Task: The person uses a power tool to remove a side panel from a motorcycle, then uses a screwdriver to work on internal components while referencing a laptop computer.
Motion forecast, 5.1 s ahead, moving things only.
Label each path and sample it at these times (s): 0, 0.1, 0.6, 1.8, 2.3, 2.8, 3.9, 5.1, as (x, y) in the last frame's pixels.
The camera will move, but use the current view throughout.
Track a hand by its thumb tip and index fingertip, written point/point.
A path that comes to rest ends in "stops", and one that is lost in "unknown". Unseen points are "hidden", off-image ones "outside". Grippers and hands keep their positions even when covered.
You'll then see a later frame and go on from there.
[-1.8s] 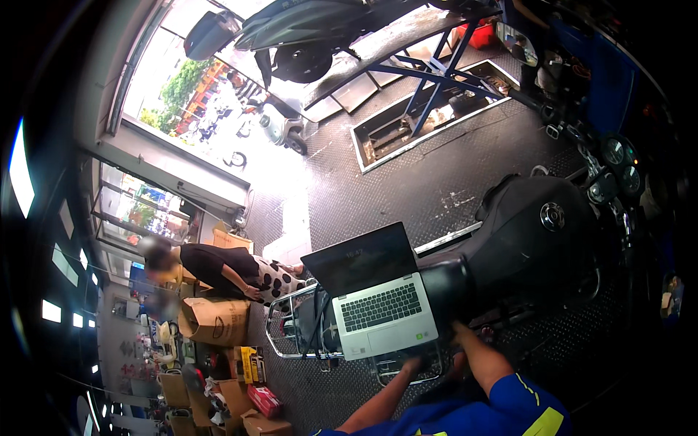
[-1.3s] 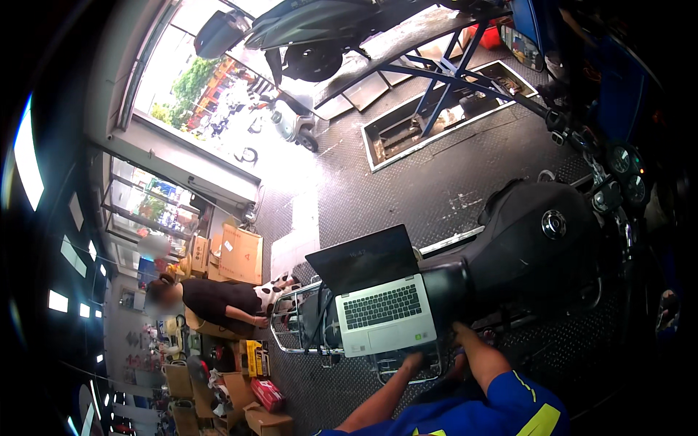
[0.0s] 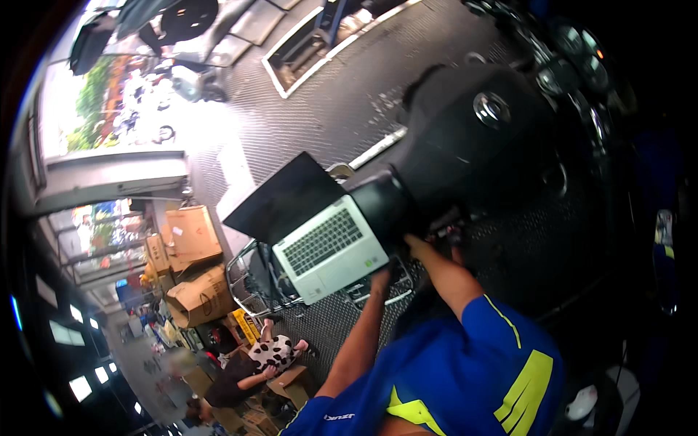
left hand: (390, 257)/(393, 257) (391, 252)/(389, 251) (387, 245)/(390, 241) (384, 250)/(381, 243) (383, 248)/(382, 244) (384, 248)/(383, 244) (381, 254)/(386, 250) (385, 247)/(381, 247)
right hand: (402, 234)/(400, 236) (396, 237)/(394, 240) (393, 237)/(390, 240) (390, 241)/(409, 229) stops

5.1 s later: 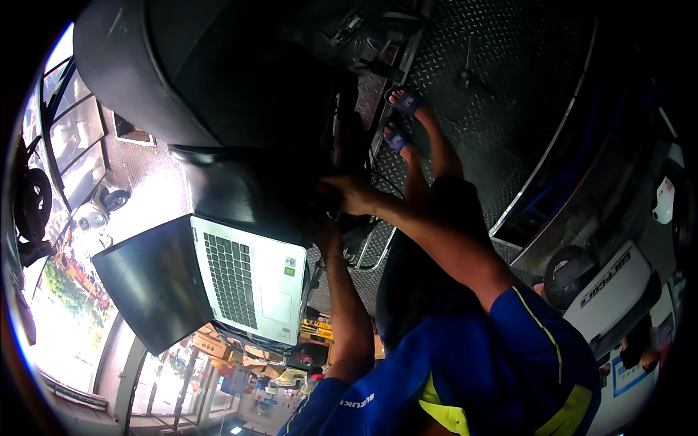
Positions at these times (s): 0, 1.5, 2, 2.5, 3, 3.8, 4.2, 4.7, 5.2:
black cable with red connector: (325, 189) (357, 198) (361, 196) (359, 195) (358, 194) (357, 193) (384, 207) (386, 236) (381, 212)
left hand: (316, 201)/(318, 199) (338, 198)/(346, 181) (347, 198)/(347, 181) (347, 197)/(347, 185) (344, 194)/(344, 185) (345, 193)/(355, 189) (368, 215)/(375, 208) (394, 250)/(378, 227) (388, 210)/(384, 201)
right hand: (320, 193)/(315, 187) (356, 203)/(342, 180) (373, 200)/(366, 185) (368, 195)/(369, 197) (363, 192)/(368, 194) (363, 196)/(365, 196) (389, 191)/(383, 185) (391, 229)/(381, 227) (359, 208)/(359, 203)

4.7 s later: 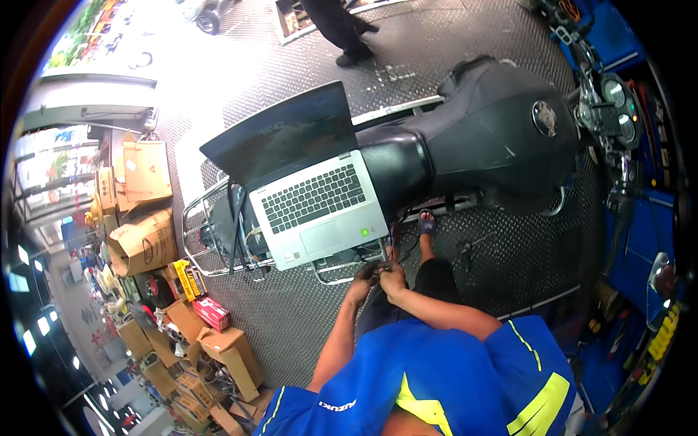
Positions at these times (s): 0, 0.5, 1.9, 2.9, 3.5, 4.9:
left hand: (378, 281)/(380, 262) (380, 262)/(381, 255) (202, 268)/(208, 271) (203, 237)/(196, 247) stops
right hand: (382, 270)/(378, 264) (384, 244)/(384, 242) (347, 270)/(350, 264) (323, 260)/(324, 230) stops

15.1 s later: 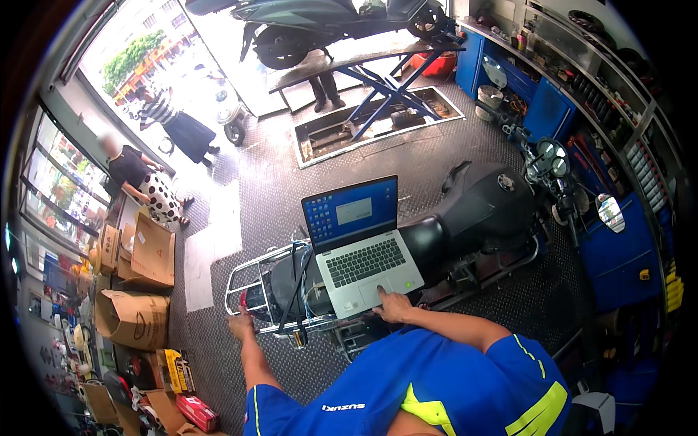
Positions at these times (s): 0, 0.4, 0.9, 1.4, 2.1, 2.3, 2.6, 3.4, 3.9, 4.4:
right hand: (375, 310)/(382, 287) (374, 307)/(381, 284) (379, 274)/(388, 256) (378, 262)/(384, 245) (372, 262)/(381, 249) (373, 262)/(381, 248) (373, 295)/(376, 277) (380, 309)/(385, 291) stops

